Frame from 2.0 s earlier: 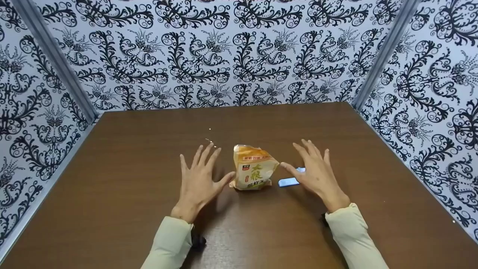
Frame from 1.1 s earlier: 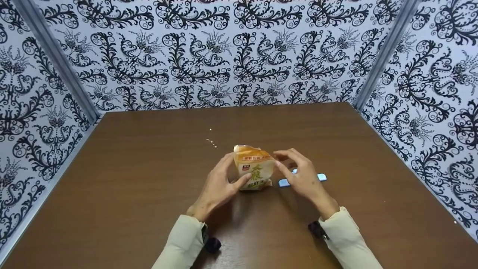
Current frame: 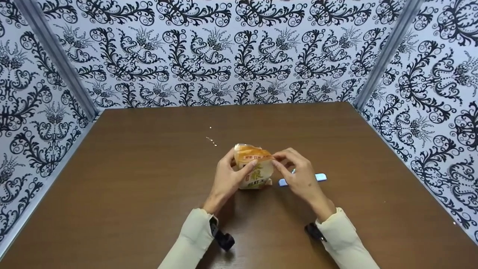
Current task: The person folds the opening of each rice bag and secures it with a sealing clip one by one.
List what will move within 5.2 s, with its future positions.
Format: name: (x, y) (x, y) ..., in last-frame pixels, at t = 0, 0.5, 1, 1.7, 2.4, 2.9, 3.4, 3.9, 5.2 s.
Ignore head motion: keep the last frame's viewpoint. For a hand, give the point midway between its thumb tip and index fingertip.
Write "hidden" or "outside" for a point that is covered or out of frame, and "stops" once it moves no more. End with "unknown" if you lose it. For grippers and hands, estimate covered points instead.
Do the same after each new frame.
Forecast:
right hand: (272, 163) (269, 162) (266, 159) (265, 159) (264, 159) (267, 160) (272, 163) (274, 165) (262, 155)

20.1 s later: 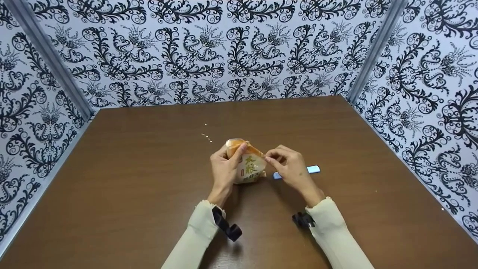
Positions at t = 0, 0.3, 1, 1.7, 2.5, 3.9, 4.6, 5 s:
right hand: (267, 160) (267, 160) (268, 161) (270, 161) (269, 162) (269, 160) (288, 161) (291, 162)

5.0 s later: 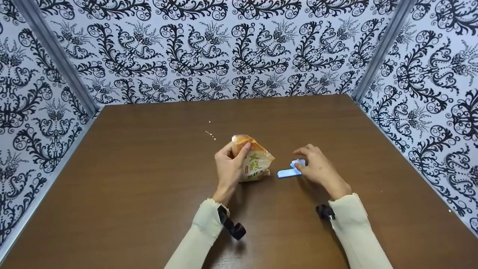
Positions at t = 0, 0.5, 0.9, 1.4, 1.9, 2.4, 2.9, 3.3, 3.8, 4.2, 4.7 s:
blue sealing clip: (297, 170) (298, 169) (298, 170) (296, 169) (297, 172) (296, 169) (296, 162) (296, 159) (295, 159) (295, 159) (294, 165)

